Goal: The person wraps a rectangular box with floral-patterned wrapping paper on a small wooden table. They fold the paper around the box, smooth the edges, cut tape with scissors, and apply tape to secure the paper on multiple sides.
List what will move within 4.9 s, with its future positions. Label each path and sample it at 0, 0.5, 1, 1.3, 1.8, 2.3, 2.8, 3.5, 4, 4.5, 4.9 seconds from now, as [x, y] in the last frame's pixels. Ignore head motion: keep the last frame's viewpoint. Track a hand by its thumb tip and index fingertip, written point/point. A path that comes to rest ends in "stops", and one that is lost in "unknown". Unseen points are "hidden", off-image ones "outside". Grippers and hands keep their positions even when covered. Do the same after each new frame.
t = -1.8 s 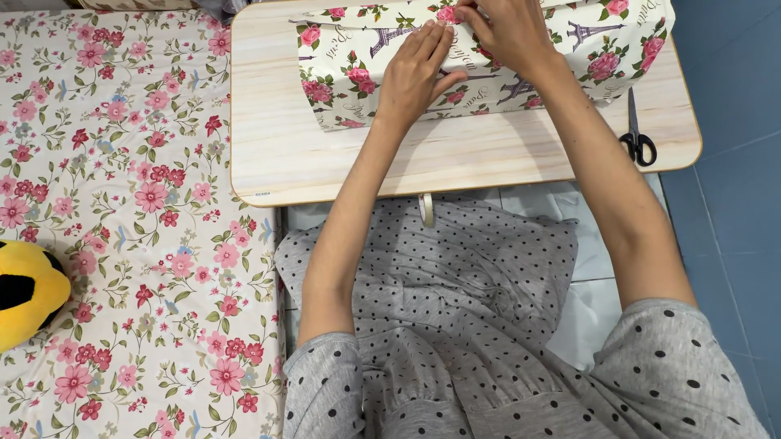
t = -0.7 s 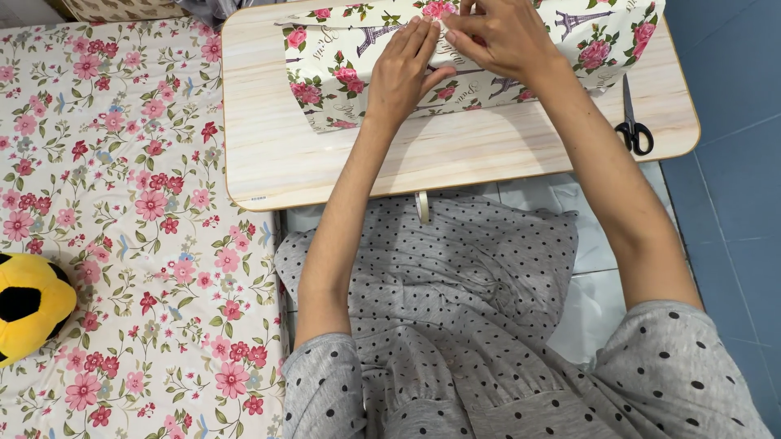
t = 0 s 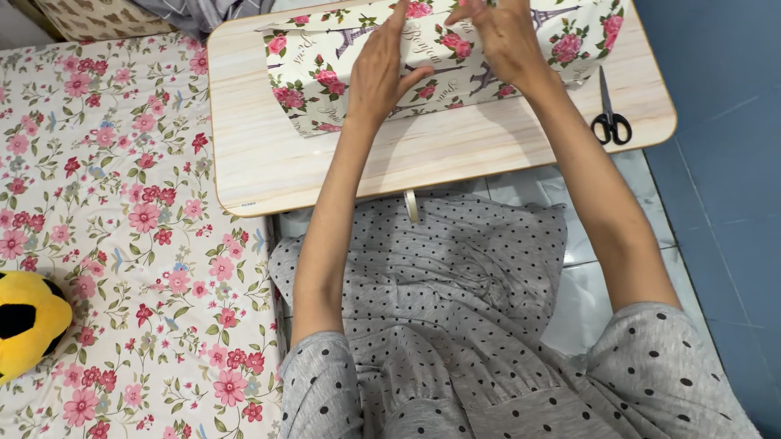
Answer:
black-handled scissors: [609, 113] [609, 113] [621, 112] [616, 123] [561, 183] [495, 199] [467, 193] [464, 194] [467, 195] [450, 177] [446, 176]
roll of clear tape: [411, 206] [411, 206] [424, 203] [427, 214] [434, 240] [432, 244] [430, 245] [428, 246] [429, 252] [451, 252] [453, 251]
left hand: [436, 75]/[400, 2] [429, 110]/[409, 87] [434, 217]/[411, 202] [433, 219]/[411, 196] [427, 220]/[422, 201] [424, 220]/[427, 206] [424, 218]/[429, 207] [422, 218]/[424, 200] [427, 223]/[428, 202] [449, 228]/[448, 202] [451, 226]/[449, 201]
right hand: [479, 2]/[452, 19] [583, 78]/[581, 83] [616, 135]/[622, 126] [612, 136]/[631, 126] [568, 201]/[554, 178] [502, 210]/[493, 206] [475, 204]/[469, 203] [473, 204]/[465, 202] [478, 208]/[470, 206] [456, 203]/[448, 179] [453, 199]/[446, 177]

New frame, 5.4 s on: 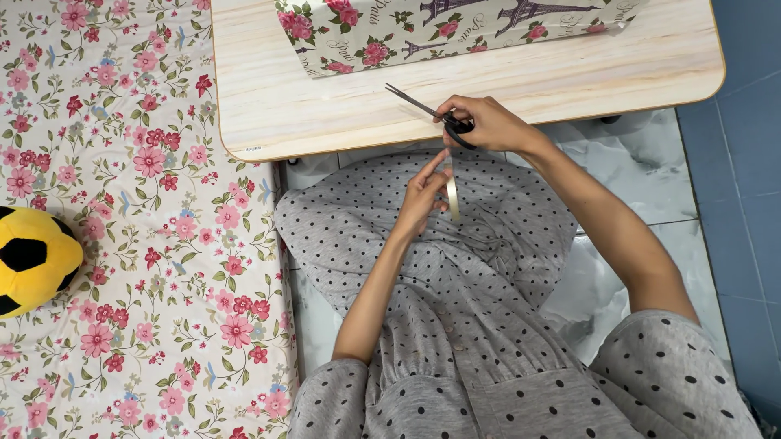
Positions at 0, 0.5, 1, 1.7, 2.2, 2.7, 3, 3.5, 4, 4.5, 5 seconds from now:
black-handled scissors: [436, 115] [428, 107] [427, 108] [504, 133] [490, 142] [485, 141] [485, 140] [485, 143] [466, 110] [451, 118] [451, 99]
roll of clear tape: [451, 195] [450, 188] [450, 187] [450, 188] [443, 186] [441, 188] [441, 187] [442, 190] [457, 194] [460, 190] [465, 185]
left hand: [447, 173]/[448, 154] [443, 163]/[449, 151] [443, 161]/[447, 150] [439, 160]/[445, 155] [437, 158]/[444, 154] [436, 158]/[443, 154] [437, 158]/[444, 155] [438, 161]/[445, 159] [452, 164]/[459, 161] [460, 163]/[462, 155] [464, 157]/[459, 148]
right hand: [447, 139]/[439, 119] [441, 127]/[435, 110] [441, 128]/[436, 105] [507, 156]/[501, 145] [499, 162]/[496, 159] [494, 161]/[490, 157] [493, 161]/[490, 156] [495, 164]/[490, 159] [470, 143]/[468, 119] [459, 141]/[454, 124] [455, 119]/[452, 104]

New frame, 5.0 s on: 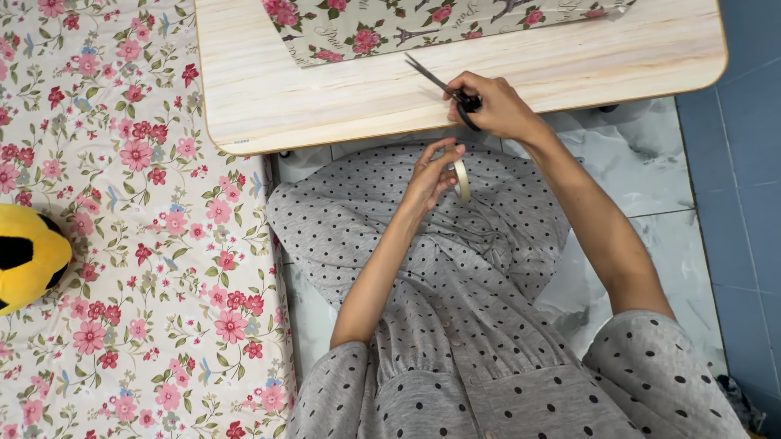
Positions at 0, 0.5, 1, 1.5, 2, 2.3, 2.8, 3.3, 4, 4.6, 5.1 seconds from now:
black-handled scissors: [447, 90] [442, 90] [440, 86] [513, 122] [500, 126] [497, 125] [498, 126] [503, 131] [480, 108] [469, 96] [466, 89]
roll of clear tape: [461, 179] [459, 178] [458, 176] [456, 179] [457, 179] [457, 180] [457, 181] [458, 183] [471, 178] [474, 177] [477, 170]
left hand: [460, 150]/[455, 141] [459, 150]/[455, 139] [460, 149]/[455, 136] [458, 150]/[455, 138] [457, 150]/[455, 140] [458, 150]/[456, 141] [457, 151]/[455, 141] [459, 156]/[457, 145] [478, 158]/[476, 144] [471, 141]/[473, 140] [470, 129]/[474, 142]
right hand: [450, 111]/[447, 96] [450, 108]/[445, 94] [454, 109]/[453, 82] [516, 144]/[526, 144] [503, 145]/[515, 146] [501, 146]/[512, 147] [501, 148]/[512, 147] [507, 153]/[508, 152] [471, 143]/[480, 122] [466, 123]/[470, 104] [466, 111]/[468, 94]

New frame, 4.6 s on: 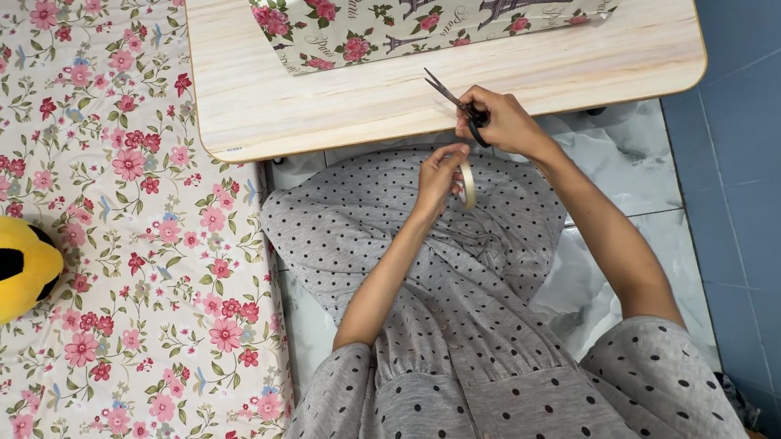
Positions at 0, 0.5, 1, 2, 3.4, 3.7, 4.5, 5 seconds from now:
black-handled scissors: [460, 105] [457, 98] [454, 98] [529, 135] [508, 139] [500, 110] [473, 101] [464, 98]
right hand: [458, 131]/[461, 113] [458, 119]/[460, 103] [457, 117]/[456, 102] [527, 153]/[537, 156] [513, 160]/[513, 157] [501, 145]/[500, 124] [477, 124]/[474, 106] [467, 120]/[470, 101]

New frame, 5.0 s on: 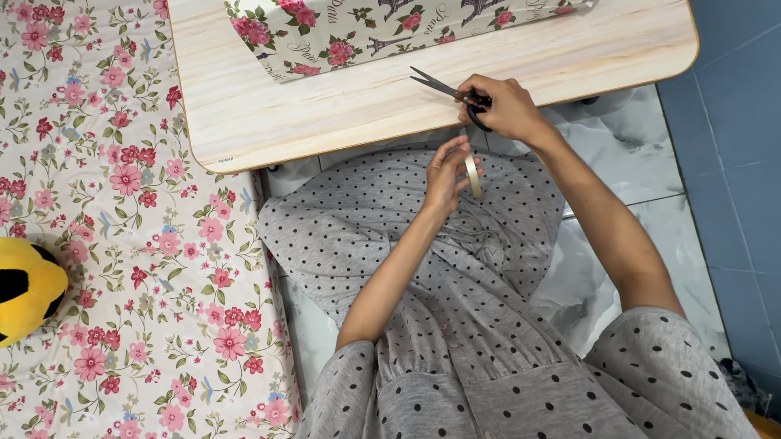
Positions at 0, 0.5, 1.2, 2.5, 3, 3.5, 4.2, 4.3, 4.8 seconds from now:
black-handled scissors: [456, 95] [453, 99] [466, 98] [508, 125] [514, 133] [501, 104] [484, 90] [478, 89] [470, 89]
roll of clear tape: [472, 176] [472, 175] [474, 176] [468, 180] [467, 182] [479, 178] [486, 172] stops
left hand: [466, 147]/[466, 139] [465, 147]/[465, 139] [465, 145]/[466, 139] [462, 146]/[465, 143] [466, 150]/[470, 144] [485, 158]/[485, 140] [483, 142]/[481, 134] [480, 145]/[478, 131] [478, 145]/[472, 130]
right hand: [460, 117]/[462, 98] [462, 116]/[461, 97] [470, 128]/[473, 107] [517, 150]/[512, 145] [521, 157]/[514, 146] [495, 136]/[496, 117] [482, 115]/[483, 98] [480, 111]/[478, 96] [469, 111]/[475, 95]

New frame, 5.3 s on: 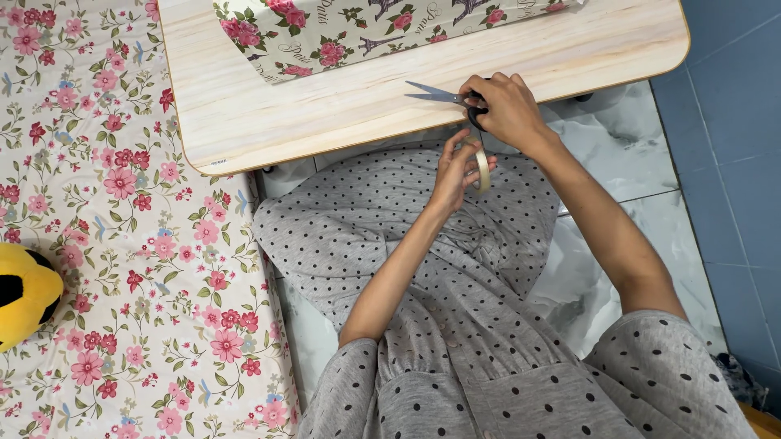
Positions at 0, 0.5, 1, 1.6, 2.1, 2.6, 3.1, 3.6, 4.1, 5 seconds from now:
black-handled scissors: [455, 99] [461, 84] [541, 124] [522, 119] [518, 119] [519, 122] [501, 116] [494, 109] [468, 92] [510, 94]
roll of clear tape: [481, 168] [477, 167] [477, 169] [476, 171] [476, 172] [476, 176] [498, 181] [495, 177] [496, 168] [495, 167]
left hand: [473, 145]/[467, 129] [467, 142]/[467, 130] [468, 145]/[464, 131] [469, 145]/[468, 135] [469, 148]/[469, 136] [469, 152]/[471, 138] [497, 162]/[497, 141] [492, 153]/[487, 135] [485, 142]/[482, 129] [483, 143]/[483, 128]
right hand: [473, 112]/[465, 94] [458, 112]/[473, 86] [543, 144]/[541, 138] [531, 139]/[528, 139] [525, 140]/[525, 138] [528, 144]/[529, 141] [509, 141]/[505, 115] [507, 125]/[496, 107] [490, 101]/[475, 89] [507, 125]/[513, 110]

